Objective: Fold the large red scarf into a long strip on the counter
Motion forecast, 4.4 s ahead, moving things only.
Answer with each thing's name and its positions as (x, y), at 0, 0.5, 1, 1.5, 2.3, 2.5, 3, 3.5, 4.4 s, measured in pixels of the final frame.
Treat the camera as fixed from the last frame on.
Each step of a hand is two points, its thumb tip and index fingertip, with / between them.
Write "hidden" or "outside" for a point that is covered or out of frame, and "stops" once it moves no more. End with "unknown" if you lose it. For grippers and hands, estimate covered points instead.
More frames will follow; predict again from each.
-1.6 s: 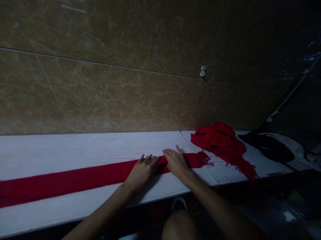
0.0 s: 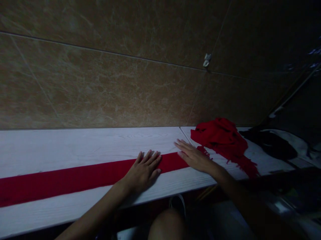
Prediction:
large red fringed scarf: (100, 175) (100, 175) (100, 175) (100, 175) (71, 184) (67, 184) (69, 184) (71, 183) (73, 183)
left hand: (160, 170)/(162, 156) (122, 179)/(128, 161) (28, 170)/(46, 157) (113, 184)/(119, 162) (124, 182)/(126, 182) (124, 182)/(124, 184) (124, 184)/(128, 182) (130, 179)/(135, 161) (134, 183)/(138, 165)
right hand: (182, 154)/(177, 145) (176, 161)/(173, 151) (166, 155)/(164, 144) (136, 173)/(132, 159) (139, 178)/(139, 178) (139, 177)/(140, 180) (139, 178)/(140, 180) (138, 172)/(139, 175) (138, 178)/(133, 163)

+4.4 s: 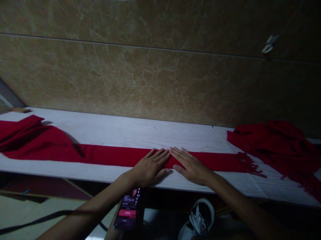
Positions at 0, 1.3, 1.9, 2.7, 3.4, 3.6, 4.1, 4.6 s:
left hand: (169, 170)/(171, 155) (170, 166)/(172, 151) (170, 166)/(171, 152) (169, 164)/(170, 151) (179, 164)/(178, 151) (178, 165)/(178, 151) (180, 165)/(177, 149) (98, 155)/(109, 148)
right hand: (172, 167)/(167, 153) (174, 166)/(170, 150) (174, 166)/(170, 150) (190, 161)/(184, 150) (213, 150)/(207, 143) (231, 133)/(223, 126) (193, 146)/(189, 136) (179, 158)/(176, 147)

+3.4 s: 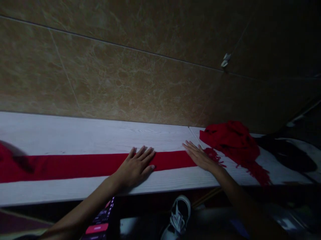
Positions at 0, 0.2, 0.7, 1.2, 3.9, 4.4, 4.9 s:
large red fringed scarf: (98, 165) (98, 165) (98, 165) (98, 165) (60, 168) stops
left hand: (155, 166)/(156, 152) (154, 167)/(155, 153) (156, 167)/(154, 151) (56, 167)/(74, 157) outside outside outside
right hand: (187, 149)/(183, 143) (200, 133)/(195, 127) (169, 147)/(166, 137) (156, 160)/(154, 148) unknown

